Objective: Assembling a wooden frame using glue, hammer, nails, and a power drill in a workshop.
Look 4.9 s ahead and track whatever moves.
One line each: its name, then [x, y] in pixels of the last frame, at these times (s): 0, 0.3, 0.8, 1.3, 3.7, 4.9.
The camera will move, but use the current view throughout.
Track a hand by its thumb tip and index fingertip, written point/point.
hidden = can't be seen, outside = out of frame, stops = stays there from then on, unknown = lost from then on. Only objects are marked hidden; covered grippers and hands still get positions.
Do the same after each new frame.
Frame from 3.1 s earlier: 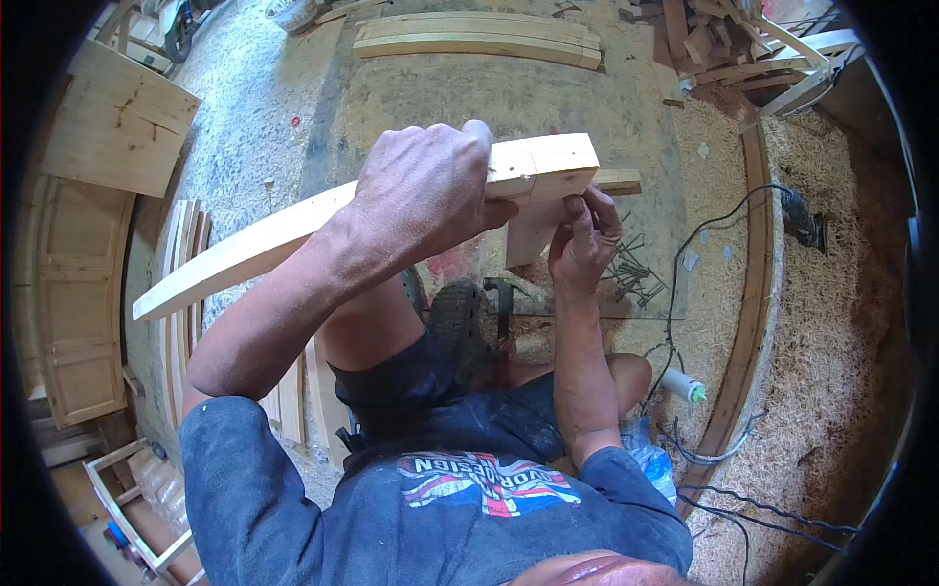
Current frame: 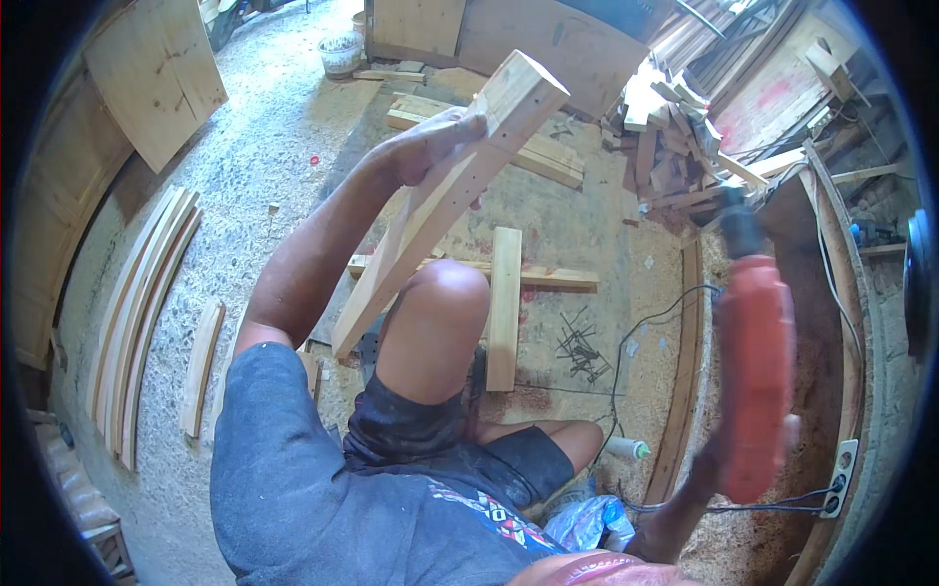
long wooden beam: [437, 202] [472, 196] [455, 204] [462, 214] [419, 190] [446, 185]
short wooden plank with a knot: [505, 308] [505, 308] [505, 308] [505, 308] [505, 308] [548, 264]
red power drill: [756, 359] [695, 347] [659, 331] [679, 317] hidden hidden
left hand: [476, 118]/[499, 150] [508, 112]/[535, 152] [491, 128]/[519, 152] [516, 161]/[520, 152] [509, 177]/[490, 153] [542, 217]/[529, 180]
right hand: [734, 415]/[783, 426] [717, 420]/[739, 383] [680, 396]/[733, 389] [698, 384]/[757, 354] [863, 420]/[874, 403] [531, 284]/[541, 264]

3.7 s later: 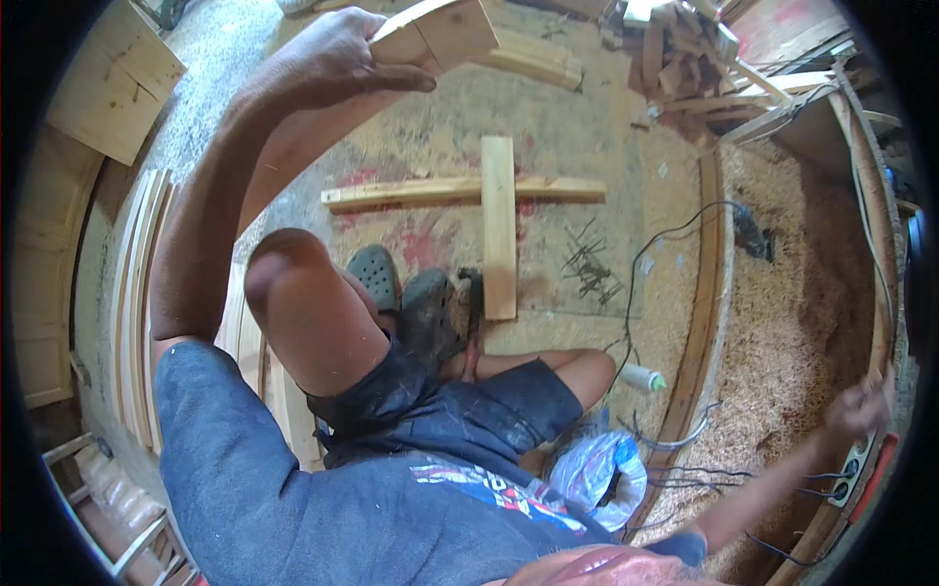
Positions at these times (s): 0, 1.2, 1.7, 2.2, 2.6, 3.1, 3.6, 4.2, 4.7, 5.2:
long wooden beam: [315, 135] [353, 115] [351, 128] [344, 160] [341, 164] [455, 127] [455, 143] [452, 133] [441, 128] [449, 130]
short wooden plank with a knot: [499, 227] [501, 183] [497, 175] [534, 183] [544, 186] [565, 185] [530, 198] [527, 203] [518, 204] [533, 206]
left hand: [425, 86]/[400, 61] [484, 125]/[462, 82] [463, 131]/[452, 95] [459, 161]/[445, 124] [463, 173]/[432, 130] [468, 176]/[449, 142] [458, 189]/[440, 151] [456, 183]/[446, 147] [449, 182]/[439, 147] [457, 184]/[443, 147]
right hand: [878, 378]/[890, 362] [494, 198]/[502, 173] [486, 198]/[493, 173] [503, 169]/[522, 145] [500, 167]/[515, 155] [498, 174]/[508, 160] [611, 254]/[615, 252] [616, 284]/[617, 278] [608, 295]/[614, 300] [598, 296]/[605, 303]

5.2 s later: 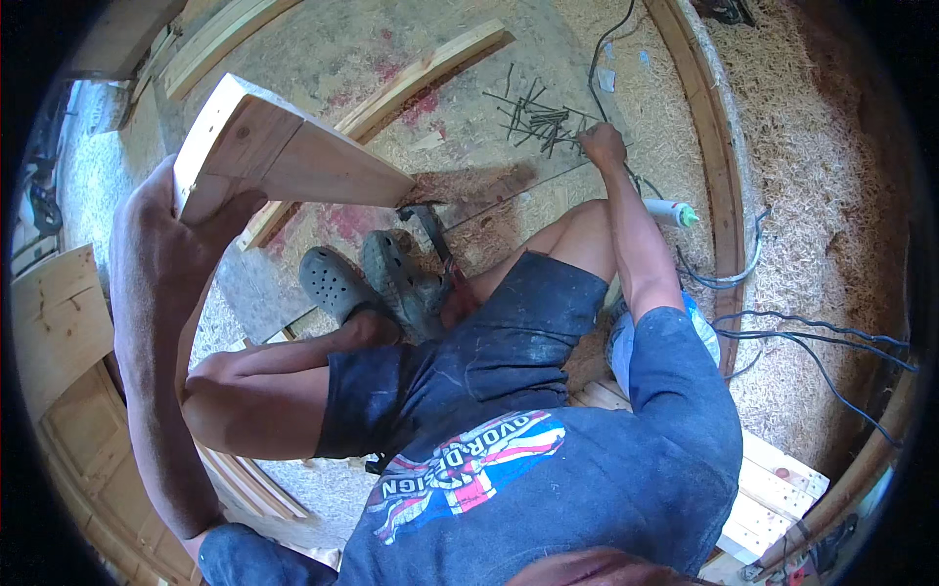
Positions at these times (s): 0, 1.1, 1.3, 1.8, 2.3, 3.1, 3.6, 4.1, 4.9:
long wooden beam: [198, 158] [173, 326] [173, 329] [172, 327] [171, 337] [172, 329] [170, 329] [162, 341] [150, 395]
short wooden plank with a knot: [326, 161] [308, 193] [305, 201] [294, 198] [297, 228] [302, 190] [313, 186] [310, 180] [339, 202]
long steel nail: hidden [174, 176] [174, 202] [179, 186] [207, 164] [242, 139] [240, 144] [226, 168] [196, 201]
long steel nail: hidden [144, 165] [153, 199] [153, 182] [110, 212] [142, 153] [207, 115] [187, 142] [211, 152]
left hand: [251, 199]/[216, 171] [281, 192]/[236, 180] [280, 193]/[239, 183] [276, 193]/[231, 181] [264, 180]/[234, 164] [276, 199]/[227, 186] [289, 203]/[228, 189] [279, 204]/[218, 191] [278, 214]/[225, 194]
right hand: [577, 136]/[590, 139] [144, 137]/[147, 103] [153, 175]/[148, 143] [154, 157]/[143, 130] [120, 197]/[112, 182] [120, 105]/[121, 70] [191, 80]/[197, 52] [197, 98]/[182, 85] [190, 155]/[204, 117]

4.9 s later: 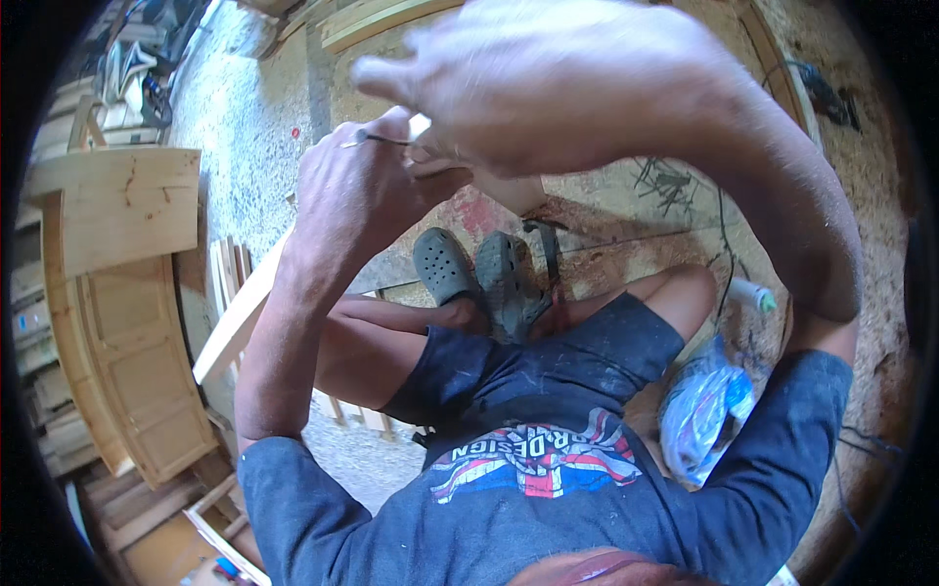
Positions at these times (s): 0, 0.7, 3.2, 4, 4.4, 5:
long wooden beam: [261, 286] [252, 318] [311, 230] [310, 236] [299, 252] [244, 275]
short wooden plank with a knot: [514, 190] [506, 169] [518, 179] [524, 186] [505, 195] outside
claw hammer: [553, 268] hidden [867, 233] hidden [758, 154] hidden
long steel nail: [384, 139] [363, 154] [458, 110] [463, 117] [440, 129] [158, 233]
long steel nail: [438, 105] [427, 114] [518, 97] [525, 105] [498, 115] hidden
left hand: [460, 180]/[410, 146] [458, 187]/[416, 143] [465, 179]/[417, 147] [484, 181]/[438, 143] [469, 187]/[420, 153] [246, 160]/[196, 121]
right hand: [480, 101]/[468, 77] [512, 161]/[517, 137] [693, 90]/[681, 40] unknown

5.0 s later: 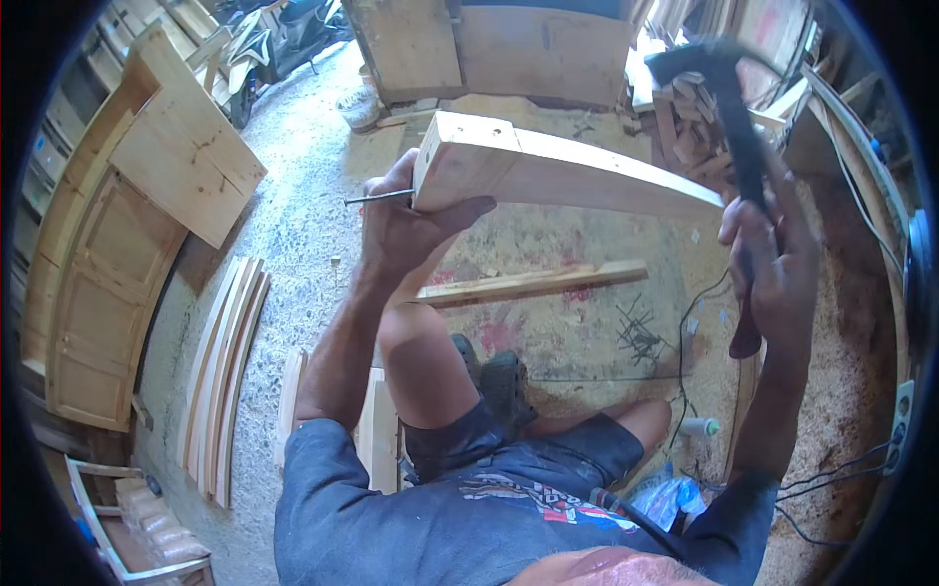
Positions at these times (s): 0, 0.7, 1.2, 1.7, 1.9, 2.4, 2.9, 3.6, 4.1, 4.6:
long wooden beam: [425, 264] [407, 267] [404, 271] [421, 185] [448, 163] [386, 217] [417, 223] [442, 214] [448, 223] [446, 228]
short wooden plank with a knot: [587, 176] [531, 152] [528, 152] [546, 145] [567, 156] [545, 286] [566, 286] [580, 289] [585, 295] [579, 300]
claw hammer: [744, 154] [544, 138] [521, 133] [536, 139] [585, 150] [634, 267] [617, 285] [639, 275] [639, 227] [640, 241]
long steel nail: [379, 196] [357, 216] [355, 221] [378, 210] [404, 175] [531, 172] [553, 187] [583, 197] [596, 228] [593, 236]
left hand: [490, 206]/[458, 163] [462, 197]/[431, 164] [456, 198]/[422, 171] [474, 204]/[425, 185] [498, 192]/[442, 173] [531, 233]/[492, 195] [551, 241]/[516, 205] [575, 246]/[546, 211] [581, 261]/[554, 224] [579, 266]/[555, 229]
right hand: [743, 205]/[750, 138] [642, 159]/[639, 119] [611, 187]/[587, 114] [617, 190]/[597, 112] [638, 197]/[630, 123] [644, 290]/[645, 251] [643, 296]/[623, 274] [665, 285]/[650, 263] [683, 219]/[666, 184] [696, 250]/[684, 216]

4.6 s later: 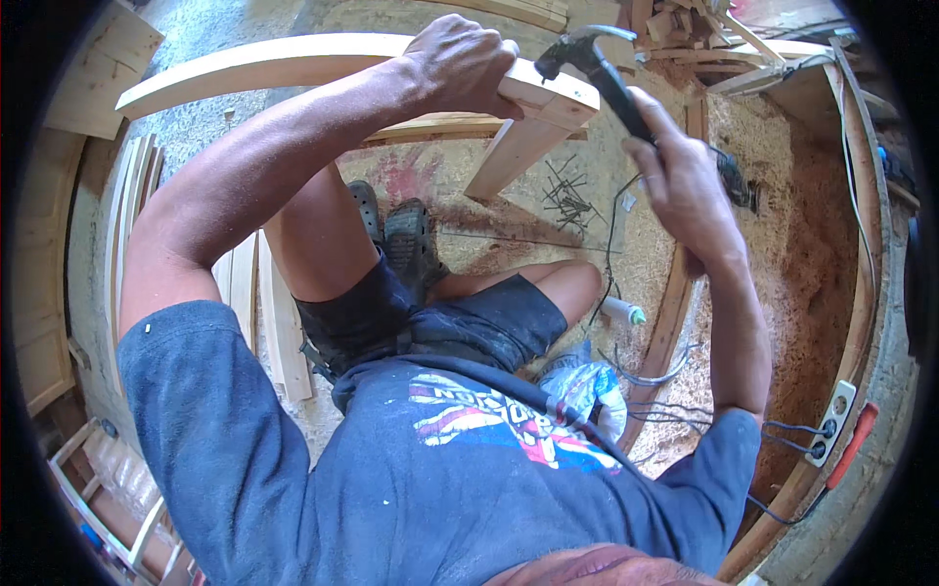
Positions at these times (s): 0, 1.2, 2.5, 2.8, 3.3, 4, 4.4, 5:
long wooden beam: [345, 56] [346, 50] [327, 36] [340, 92] [329, 110] [384, 61] [371, 80] [354, 87]
short wooden plank with a knot: [514, 155] [524, 158] outside [186, 80] [217, 139] [262, 98] [242, 112] [224, 116]
claw hammer: [619, 100] [730, 68] [468, 276] stops
plain short wooden plank: [237, 275] [237, 275] [237, 275] [237, 275] [237, 275] [244, 293] [221, 275] [163, 230]
left hand: [520, 113]/[494, 64] [527, 116]/[502, 69] outside [228, 51]/[203, 64] [244, 118]/[240, 115] [270, 279]/[247, 276] [231, 287]/[225, 280] [118, 224]/[137, 181]
right hand: [688, 138]/[682, 93] [707, 154]/[698, 127] [450, 171]/[474, 116] [478, 155]/[478, 130] [478, 149]/[469, 125] [492, 144]/[494, 119] [481, 142]/[479, 122] [475, 143]/[476, 115]

